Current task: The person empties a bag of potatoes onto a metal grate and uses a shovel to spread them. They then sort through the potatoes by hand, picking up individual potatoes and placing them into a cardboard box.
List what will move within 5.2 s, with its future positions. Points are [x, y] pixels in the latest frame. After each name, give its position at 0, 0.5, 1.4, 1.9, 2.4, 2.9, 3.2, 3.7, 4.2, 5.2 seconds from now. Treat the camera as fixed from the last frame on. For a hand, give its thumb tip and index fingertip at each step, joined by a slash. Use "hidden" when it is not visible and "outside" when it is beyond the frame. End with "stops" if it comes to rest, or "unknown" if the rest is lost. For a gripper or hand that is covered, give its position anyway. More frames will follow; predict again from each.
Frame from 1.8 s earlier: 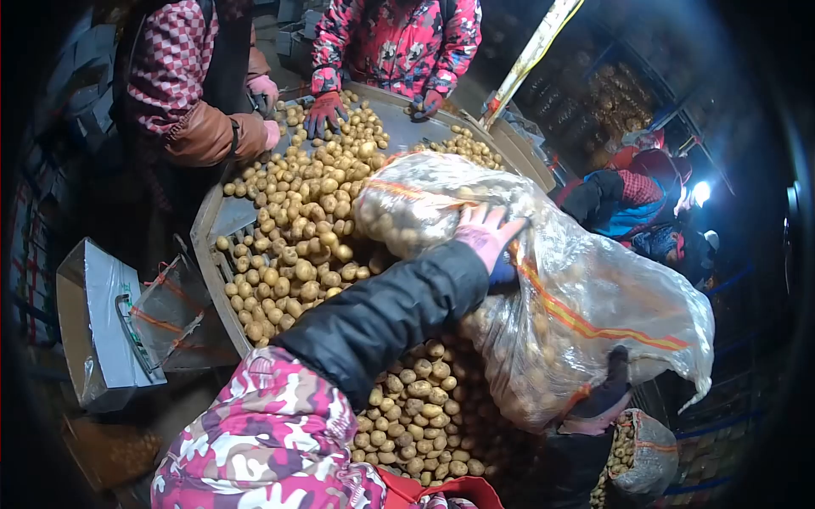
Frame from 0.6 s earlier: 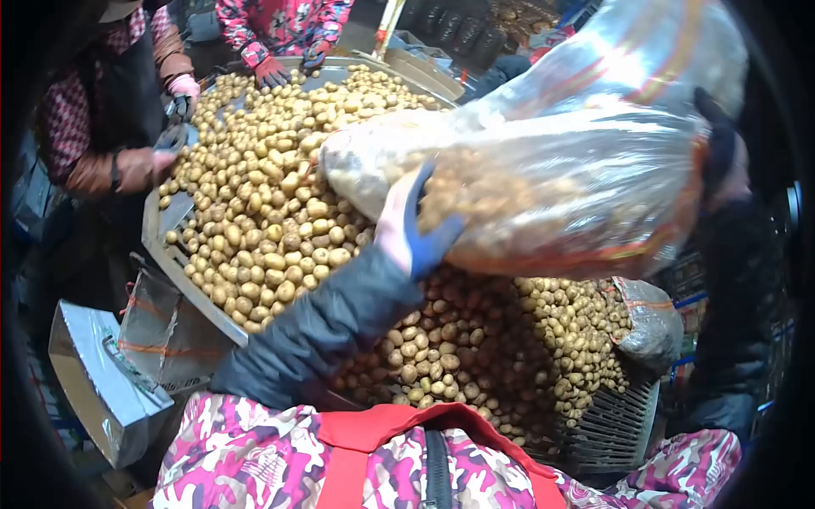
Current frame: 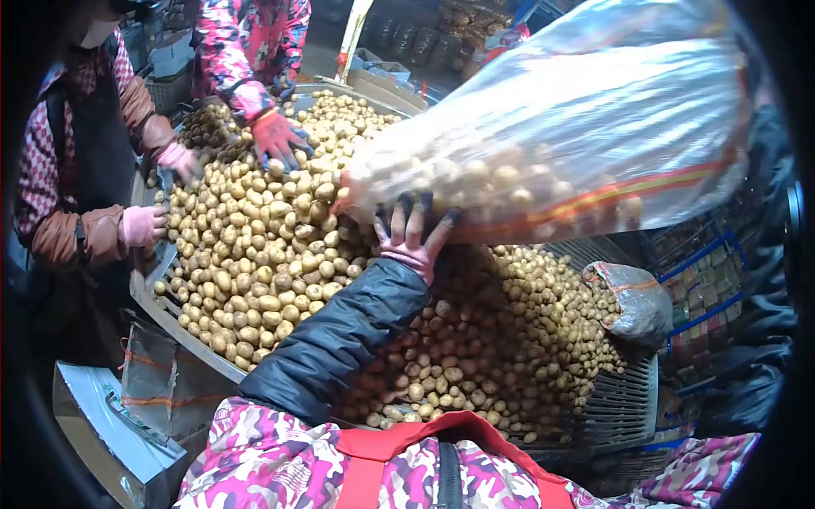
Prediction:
clear plastic potato sack with orange stripes: [560, 146] [619, 206] [629, 382] [584, 449] outside outside outside hidden hidden hidden
green scoop shovel: hidden hidden hidden hidden [566, 482] [566, 482] [566, 482] [566, 482] [559, 476] [663, 432]
left hand: [428, 245]/[452, 213] [471, 257]/[503, 232] [508, 417]/[499, 401] outside/[556, 497] outside outside outside [540, 493]/[547, 484] [561, 457]/[561, 453] [598, 458]/[611, 445]

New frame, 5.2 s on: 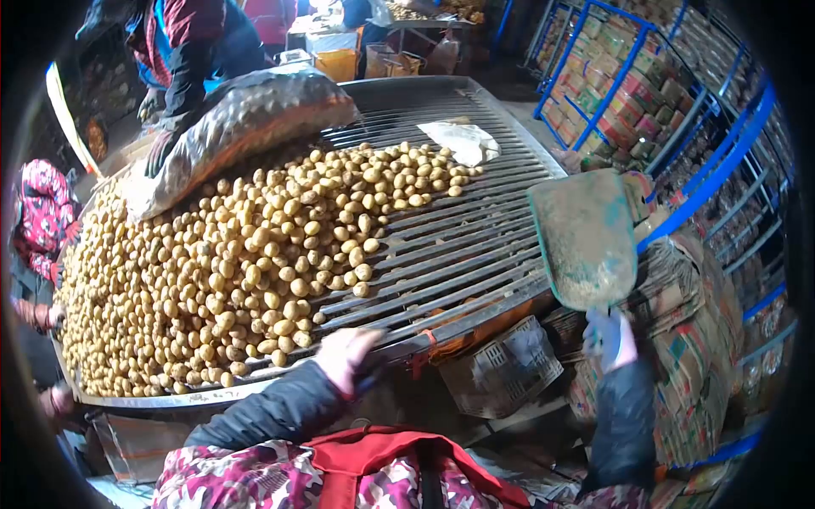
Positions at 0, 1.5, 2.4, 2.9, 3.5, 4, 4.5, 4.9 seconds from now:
green scoop shovel: [583, 241] [363, 186] [363, 186] [363, 186] [363, 183] [371, 193] [209, 181] [182, 152]
dirty white folded sheet: [461, 140] [456, 140] [577, 348] [509, 365] stops
left hand: [381, 365]/[384, 335] [279, 354]/[264, 336] [264, 348]/[254, 332] [283, 344]/[272, 328] [287, 345]/[270, 330] [284, 350]/[267, 330] [181, 370]/[167, 345] [181, 368]/[168, 344]
right hand: [596, 309]/[594, 315] [450, 138]/[463, 118] [575, 376]/[574, 374] [557, 345]/[567, 339] [394, 188]/[394, 179] [403, 212]/[400, 206] [265, 163]/[277, 156] [254, 114]/[258, 107]

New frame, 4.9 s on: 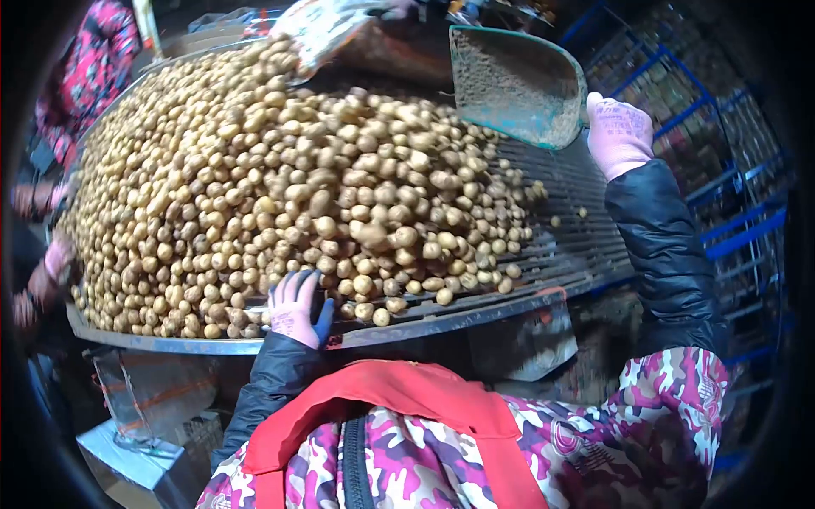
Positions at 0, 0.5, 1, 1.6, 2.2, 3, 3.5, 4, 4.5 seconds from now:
green scoop shovel: [518, 88] [594, 351] [576, 351] hidden hidden hidden hidden hidden hidden
left hand: [329, 304]/[316, 272] [316, 301]/[313, 274] [305, 303]/[295, 269] [335, 313]/[330, 275] [274, 319]/[268, 286] [131, 186]/[127, 165] [134, 132]/[127, 121] [115, 184]/[107, 169] [97, 220]/[96, 203]
right hand: [598, 116]/[598, 111] [569, 366]/[568, 371] [554, 339]/[552, 343] [548, 335]/[544, 335] [605, 298]/[606, 283] [191, 255]/[189, 213] [194, 251]/[197, 216] [190, 247]/[191, 213] [189, 246]/[190, 211]

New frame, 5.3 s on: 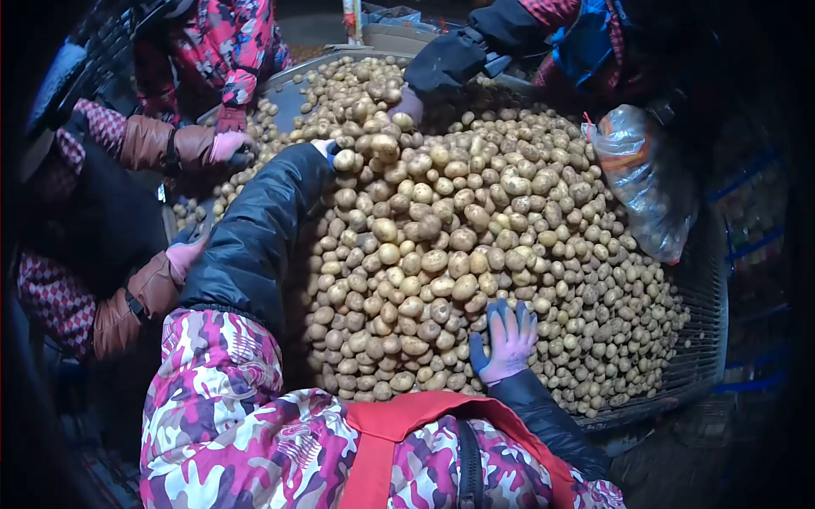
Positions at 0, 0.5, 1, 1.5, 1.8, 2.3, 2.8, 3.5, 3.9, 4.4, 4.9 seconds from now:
left hand: [358, 165]/[356, 157] [277, 241]/[283, 241] [324, 306]/[329, 297] [317, 283]/[312, 242] [287, 223]/[271, 200] [366, 273]/[366, 237] [388, 171]/[399, 137] [333, 139]/[316, 129] [312, 205]/[298, 185] [335, 305]/[320, 279] [337, 325]/[319, 287]

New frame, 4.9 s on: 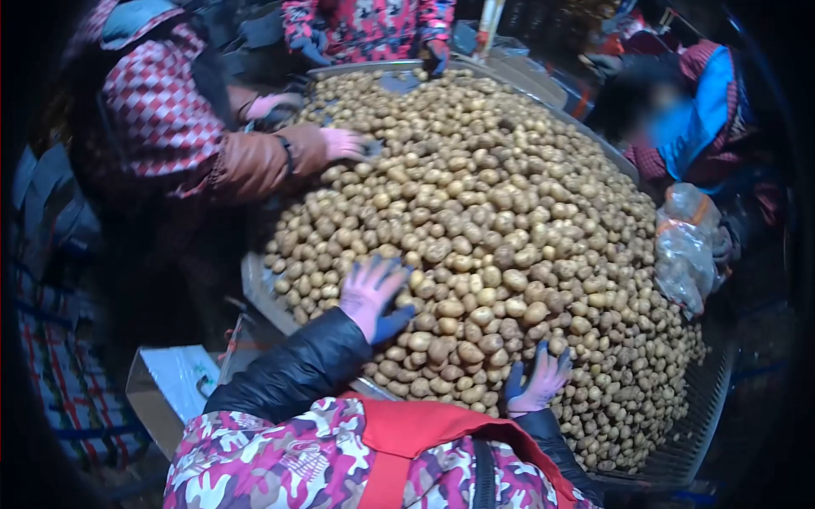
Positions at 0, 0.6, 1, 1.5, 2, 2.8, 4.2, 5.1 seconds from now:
rough brown potato: hidden hidden hidden [397, 157] [265, 350] [221, 390] hidden hidden
left hand: [408, 311]/[406, 268] [506, 127]/[515, 111] [505, 102]/[504, 91] [385, 138]/[414, 139] [232, 346]/[258, 324] [206, 387]/[220, 372] [412, 280]/[403, 234] [389, 218]/[392, 197]
right hand: [518, 365]/[543, 343] [513, 369]/[534, 354] [510, 371]/[530, 358] [517, 366]/[542, 346] [517, 360]/[542, 338] [532, 351]/[551, 336] [516, 362]/[543, 344] [519, 365]/[543, 343]

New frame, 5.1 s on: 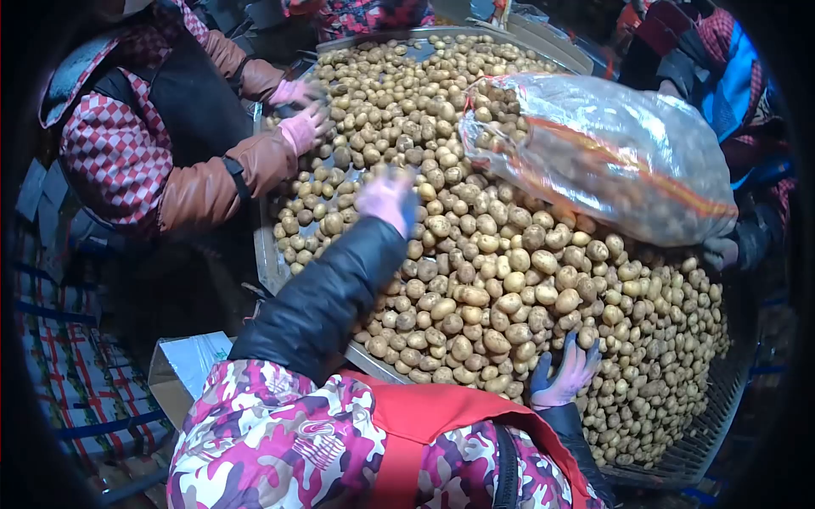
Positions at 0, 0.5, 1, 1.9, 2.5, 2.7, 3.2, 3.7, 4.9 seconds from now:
small yellow potato: hidden hidden hidden [360, 134] [322, 261] [308, 284] [248, 360] hidden hidden
left hand: [409, 197]/[412, 174] [476, 228]/[498, 209] [452, 172]/[462, 154] [376, 158]/[367, 154] [319, 247]/[334, 233] [291, 270]/[311, 253] [238, 342]/[247, 338] [359, 316]/[345, 283] [473, 188]/[470, 163]

